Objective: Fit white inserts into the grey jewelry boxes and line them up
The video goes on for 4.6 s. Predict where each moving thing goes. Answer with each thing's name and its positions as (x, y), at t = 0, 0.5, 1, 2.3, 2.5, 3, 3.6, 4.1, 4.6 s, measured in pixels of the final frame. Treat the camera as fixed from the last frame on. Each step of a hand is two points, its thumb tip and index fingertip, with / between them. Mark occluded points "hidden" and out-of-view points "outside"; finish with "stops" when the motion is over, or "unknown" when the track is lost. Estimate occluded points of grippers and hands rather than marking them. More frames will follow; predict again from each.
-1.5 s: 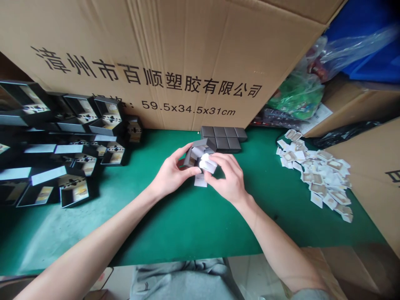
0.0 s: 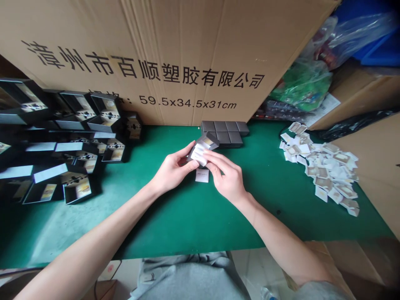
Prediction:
grey hinged jewelry box: (202, 149) (203, 156) (202, 158) (203, 166) stops
white padded box insert: (199, 155) (199, 160) (198, 157) (202, 166) stops
left hand: (201, 162)/(195, 142) (199, 156)/(205, 154) (200, 159)/(207, 156) (201, 163)/(194, 159) (202, 162)/(195, 158) (205, 166)/(199, 160) (204, 164)/(204, 160) stops
right hand: (211, 164)/(201, 156) (209, 165)/(201, 157) (209, 166)/(200, 158) (204, 172)/(197, 160) stops

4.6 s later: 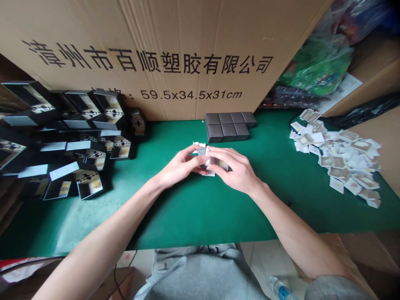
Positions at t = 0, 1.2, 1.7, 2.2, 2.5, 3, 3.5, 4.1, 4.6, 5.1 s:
grey hinged jewelry box: (210, 159) (209, 157) (210, 158) (216, 162) (216, 162) (217, 164) (217, 164) (215, 161) (215, 159) (212, 156)
white padded box insert: (209, 159) (208, 158) (209, 157) (214, 162) (214, 162) (215, 164) (215, 164) (213, 161) (213, 157) (211, 155)
left hand: (209, 156)/(210, 153) (208, 154)/(209, 152) (208, 154)/(207, 153) (212, 165)/(212, 157) (212, 165)/(212, 157) (214, 167)/(214, 160) (214, 168)/(214, 159) (210, 162)/(211, 155) stops
right hand: (211, 167)/(205, 155) (213, 166)/(203, 152) (211, 164)/(207, 148) (210, 174)/(217, 158) (210, 173)/(216, 159) (212, 175)/(219, 161) (212, 174)/(222, 160) (212, 170)/(213, 155) (210, 168)/(211, 150) (212, 164)/(209, 146)

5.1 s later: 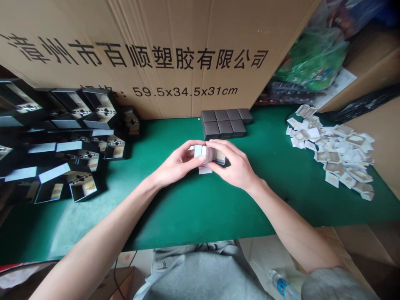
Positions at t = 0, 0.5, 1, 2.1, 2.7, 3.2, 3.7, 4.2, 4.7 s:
grey hinged jewelry box: (208, 154) (201, 143) (202, 144) (198, 141) (206, 144) (201, 139) (210, 148) (211, 149) (208, 147)
white padded box insert: (208, 153) (201, 147) (203, 147) (198, 145) (202, 150) (202, 147) (203, 149) (204, 151) (206, 153)
left hand: (205, 159)/(206, 146) (205, 161)/(195, 141) (207, 163)/(196, 143) (205, 161)/(193, 142) (204, 163)/(199, 140) (199, 149)/(195, 138) (207, 167)/(203, 141) (208, 168)/(204, 145) (207, 165)/(201, 146)
right hand: (209, 162)/(205, 144) (218, 151)/(214, 145) (207, 159)/(203, 145) (206, 161)/(199, 152) (207, 149)/(204, 146) (212, 147)/(211, 141) (203, 158)/(204, 145) stops

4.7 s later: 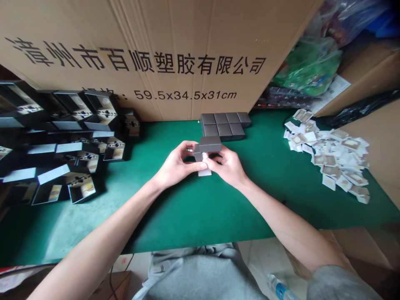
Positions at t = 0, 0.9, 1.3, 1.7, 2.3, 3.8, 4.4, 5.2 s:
grey hinged jewelry box: (208, 149) (206, 148) (207, 149) (207, 150) (197, 142) (202, 151) stops
white padded box insert: (205, 156) (205, 155) (206, 156) (205, 156) (198, 146) (201, 156) stops
left hand: (207, 168)/(201, 148) (208, 166)/(201, 149) (207, 167)/(202, 149) (208, 168)/(203, 150) (202, 155)/(203, 144) (201, 155)/(207, 146) (202, 156)/(206, 147) (199, 150)/(206, 146)
right hand: (204, 159)/(202, 147) (204, 160)/(206, 148) (204, 158)/(206, 148) (204, 158)/(205, 147) (208, 157)/(203, 149) (204, 159)/(204, 149) (204, 157)/(204, 152) (208, 153)/(206, 154)

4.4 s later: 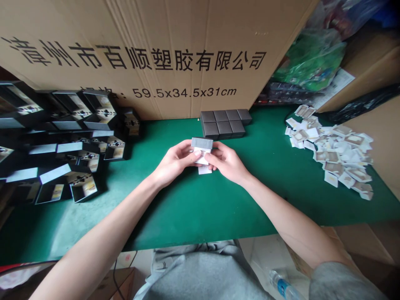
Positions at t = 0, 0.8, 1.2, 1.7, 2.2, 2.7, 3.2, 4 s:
right hand: (204, 155)/(204, 150) (208, 151)/(206, 152) (207, 152)/(204, 151) (206, 153)/(203, 153) (203, 158)/(203, 141) (204, 156)/(202, 144) (205, 156)/(203, 152) (207, 155)/(200, 149)

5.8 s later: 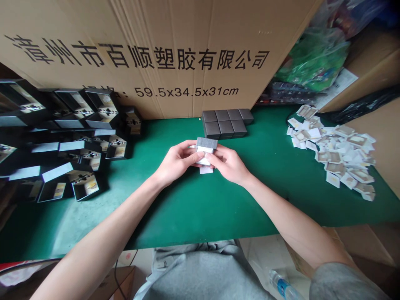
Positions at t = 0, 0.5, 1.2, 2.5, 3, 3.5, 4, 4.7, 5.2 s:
grey hinged jewelry box: (206, 149) (205, 149) (203, 148) (205, 150) (205, 150) (205, 149) (205, 150) (206, 151) (191, 139)
white padded box insert: (204, 155) (204, 155) (203, 154) (203, 154) (203, 154) (204, 154) (204, 155) (205, 157) (192, 143)
left hand: (206, 154)/(206, 145) (204, 152)/(205, 145) (204, 151)/(205, 144) (207, 157)/(207, 143) (207, 156)/(206, 145) (205, 153)/(206, 143) (205, 152)/(206, 145) (204, 152)/(206, 146) (190, 142)/(186, 141)
right hand: (207, 156)/(201, 148) (207, 156)/(201, 150) (202, 167)/(200, 151) (204, 161)/(201, 147) (203, 161)/(201, 147) (204, 161)/(201, 148) (206, 159)/(201, 149) (208, 155)/(201, 149) (207, 158)/(207, 158)

